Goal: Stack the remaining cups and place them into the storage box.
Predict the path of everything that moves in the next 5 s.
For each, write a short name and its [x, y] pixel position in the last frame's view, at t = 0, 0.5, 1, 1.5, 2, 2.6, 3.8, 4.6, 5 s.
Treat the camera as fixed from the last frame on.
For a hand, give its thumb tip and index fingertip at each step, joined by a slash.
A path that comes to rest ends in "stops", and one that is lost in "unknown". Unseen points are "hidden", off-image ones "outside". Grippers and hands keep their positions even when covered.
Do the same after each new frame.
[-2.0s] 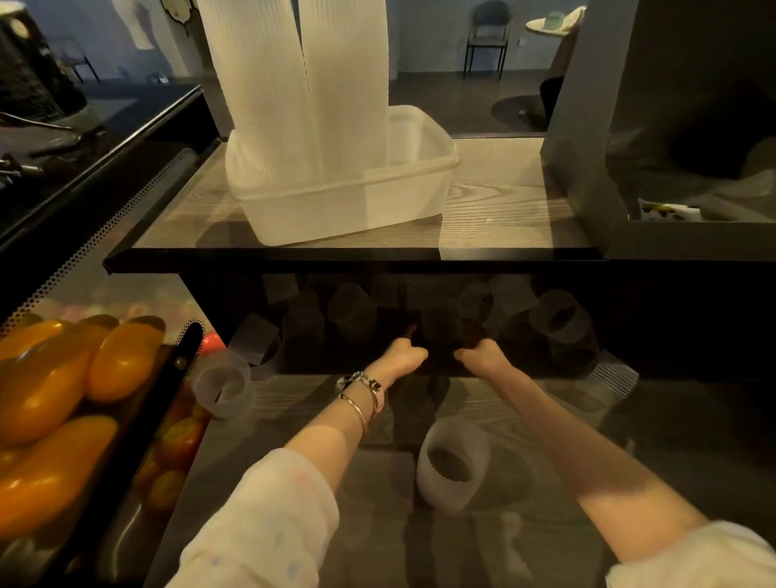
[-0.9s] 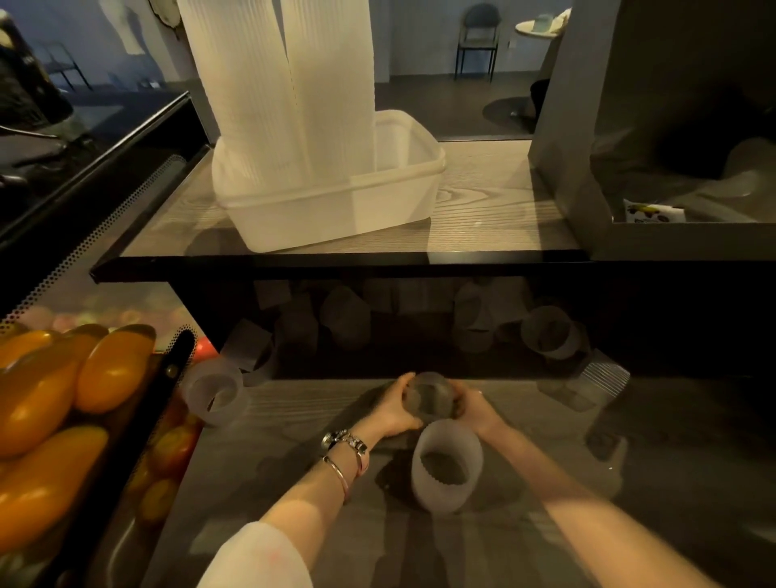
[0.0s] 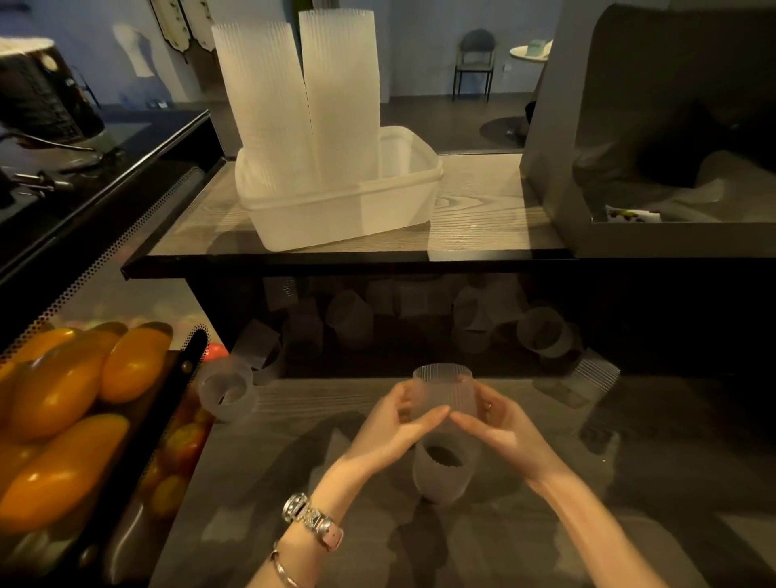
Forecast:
translucent ribbed cup: [443, 394] [447, 440] [447, 443] hidden hidden hidden hidden hidden hidden
translucent ribbed cup: [473, 335] [473, 335] [473, 335] [473, 335] [469, 338] [464, 342] [412, 406] [425, 379] [447, 402]
translucent ribbed cup: [543, 331] [543, 331] [543, 331] [543, 331] [543, 331] [543, 331] [602, 438] stops
left hand: [448, 413]/[429, 377] [459, 472]/[436, 409] [458, 479]/[433, 417] [447, 371]/[435, 342] [467, 316]/[437, 315] [469, 316]/[451, 327] [428, 437]/[402, 395] [430, 394]/[412, 362] [457, 430]/[428, 373]
right hand: [448, 418]/[445, 382] [447, 479]/[456, 410] [447, 484]/[455, 419] [486, 421]/[483, 375] [485, 346]/[487, 347] [466, 341]/[465, 342] [438, 440]/[430, 409] [431, 390]/[438, 361] [459, 416]/[459, 372]

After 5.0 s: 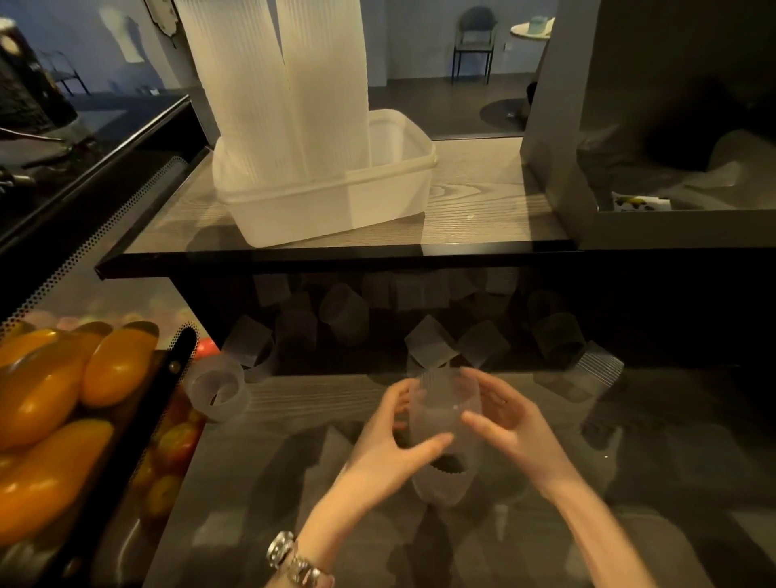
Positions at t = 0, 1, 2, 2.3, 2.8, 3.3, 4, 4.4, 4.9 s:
translucent ribbed cup: [444, 406] [455, 456] hidden hidden hidden hidden hidden hidden hidden
translucent ribbed cup: [599, 451] [599, 451] [592, 415] [562, 422] [568, 446] [516, 418] [429, 445] [446, 441] [442, 451]
left hand: [455, 434]/[424, 373] [475, 481]/[450, 404] [591, 433]/[569, 407] [565, 460]/[525, 402] [569, 467]/[541, 420] [529, 459]/[494, 386] [441, 478]/[416, 418] [453, 478]/[429, 405] [448, 491]/[425, 418]
right hand: [457, 419]/[457, 372] [459, 486]/[468, 421] [602, 412]/[616, 419] [561, 459]/[589, 414] [559, 474]/[585, 427] [503, 461]/[534, 390] [424, 479]/[440, 405] [440, 483]/[461, 412] [436, 493]/[455, 424]

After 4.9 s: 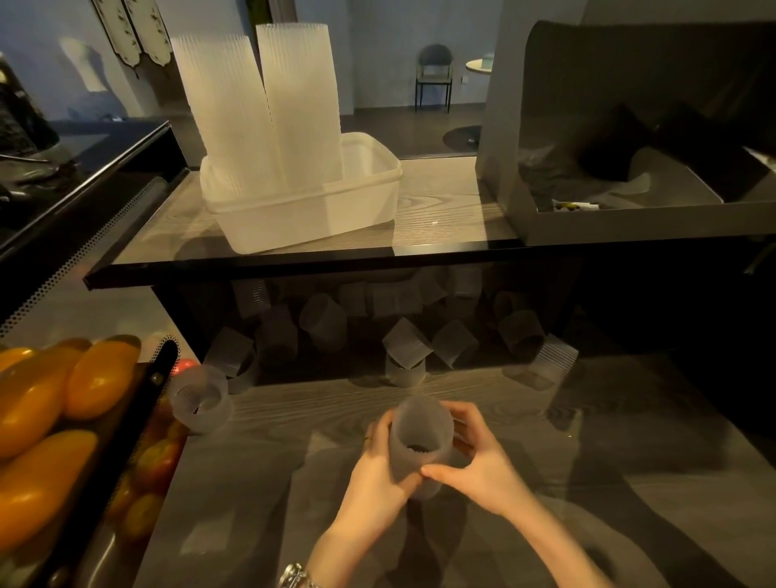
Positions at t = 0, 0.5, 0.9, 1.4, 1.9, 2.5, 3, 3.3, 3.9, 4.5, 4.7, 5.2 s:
translucent ribbed cup: [407, 343] [407, 343] [409, 343] [394, 376] [392, 420] [402, 373] [422, 416] [427, 438] hidden hidden hidden hidden
left hand: [429, 471]/[404, 405] [391, 371]/[381, 334] [409, 357]/[393, 341] [408, 399]/[383, 342] [402, 443]/[381, 401] [406, 373]/[396, 363] [430, 443]/[410, 388] [437, 478]/[414, 409] [420, 453]/[397, 402] [396, 372]/[380, 349] [398, 385]/[384, 355] [411, 383]/[389, 358]
right hand: [417, 471]/[432, 409] [437, 350]/[439, 349] [407, 353]/[439, 347] [414, 389]/[408, 386] [413, 413]/[416, 392] [415, 367]/[411, 349] [435, 435]/[436, 385] [449, 473]/[444, 417] [451, 449]/[440, 416] [411, 375]/[423, 348] [412, 386]/[423, 355] [414, 377]/[418, 358]

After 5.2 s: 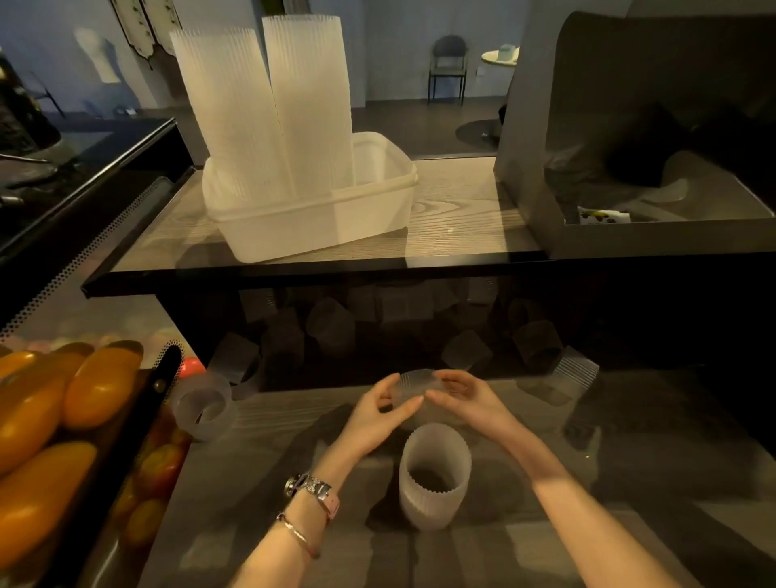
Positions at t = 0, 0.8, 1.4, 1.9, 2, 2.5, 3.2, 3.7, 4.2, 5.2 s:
stack of translucent ribbed cups: [434, 475] [434, 481] [422, 411] stops
translucent ribbed cup: [416, 390] [438, 466] hidden hidden hidden hidden hidden hidden hidden hidden
translucent ribbed cup: [466, 352] [466, 352] [466, 352] [466, 352] [466, 352] [456, 350] [423, 366] [419, 337] [424, 388] hidden
left hand: [420, 399]/[397, 370] [441, 494]/[425, 414] [426, 416]/[408, 360] [387, 353]/[396, 356] [402, 356]/[415, 372] [425, 363]/[428, 355] [401, 377]/[402, 366] [426, 353]/[403, 307] [436, 415]/[409, 363] [388, 439]/[350, 386]
right hand: [423, 393]/[428, 371] [451, 496]/[453, 426] [431, 418]/[435, 365] [469, 348]/[474, 334] [479, 343]/[494, 331] [449, 368]/[461, 369] [422, 377]/[429, 359] [420, 321]/[426, 303] [413, 409]/[427, 352] [391, 398]/[428, 339]

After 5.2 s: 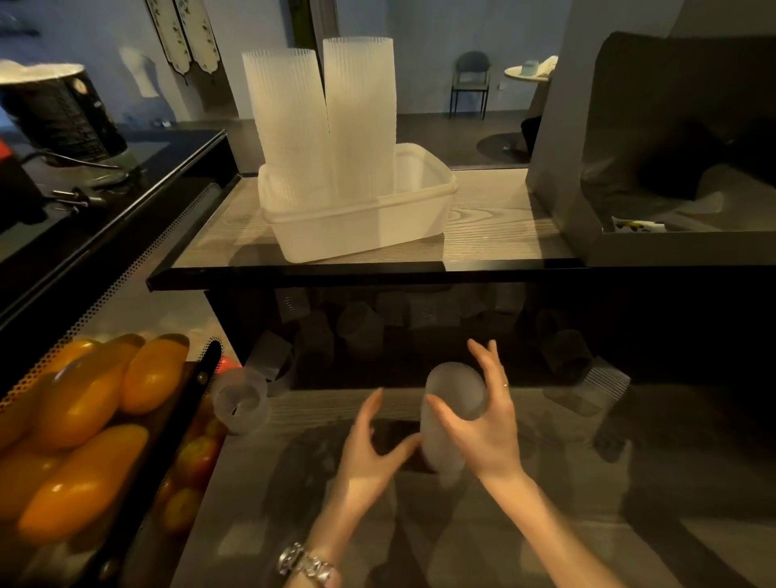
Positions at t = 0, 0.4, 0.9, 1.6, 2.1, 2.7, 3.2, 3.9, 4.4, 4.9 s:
translucent ribbed cup: [240, 396] [240, 396] [239, 397] [313, 392] [354, 438] [366, 458] [344, 399] [447, 394] [446, 401] hidden
left hand: [420, 438]/[383, 385] [259, 449]/[221, 432] [257, 436]/[212, 408] [327, 439]/[297, 400] [356, 493]/[335, 441] [371, 490]/[345, 441] [354, 434]/[326, 385] [461, 422]/[427, 368] [454, 433]/[425, 388] [366, 454]/[339, 416]
right hand: [426, 397]/[464, 340] [341, 384]/[353, 335] [288, 420]/[289, 388] [313, 427]/[332, 385] [354, 460]/[355, 443] [364, 480]/[371, 449] [347, 437]/[365, 368] [442, 425]/[466, 371] [441, 439]/[461, 391] [421, 521]/[423, 483]

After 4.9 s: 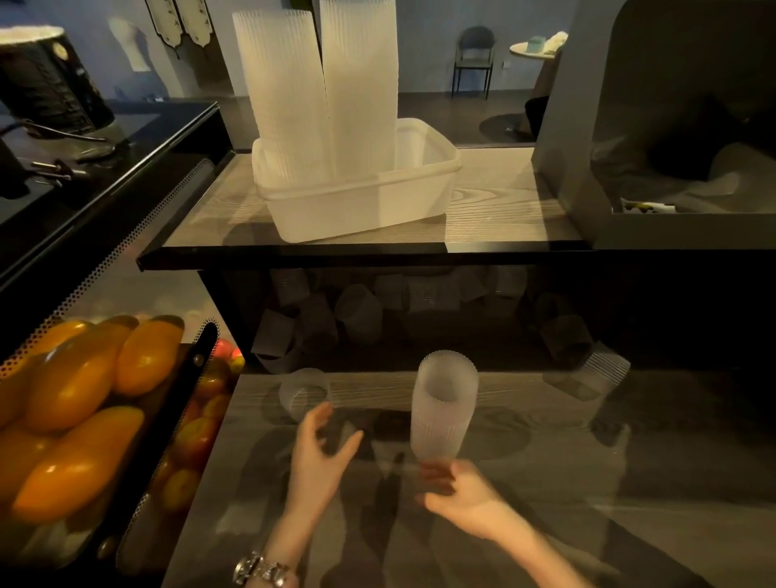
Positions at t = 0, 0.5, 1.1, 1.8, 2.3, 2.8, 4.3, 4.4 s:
translucent ribbed cup: [306, 393] [306, 393] [327, 388] [335, 416] [314, 368] [464, 359] hidden hidden
left hand: [364, 437]/[336, 399] [316, 428]/[283, 396] [314, 435]/[299, 387] [335, 439]/[313, 399] [312, 394]/[287, 345] [457, 391]/[439, 332] [355, 373]/[349, 343] [357, 361]/[339, 338]
right hand: [418, 502]/[421, 465] [324, 415]/[339, 381] [341, 425]/[346, 379] [333, 431]/[352, 392] [314, 389]/[327, 336] [455, 392]/[476, 330] [444, 361]/[441, 324] [422, 354]/[427, 323]

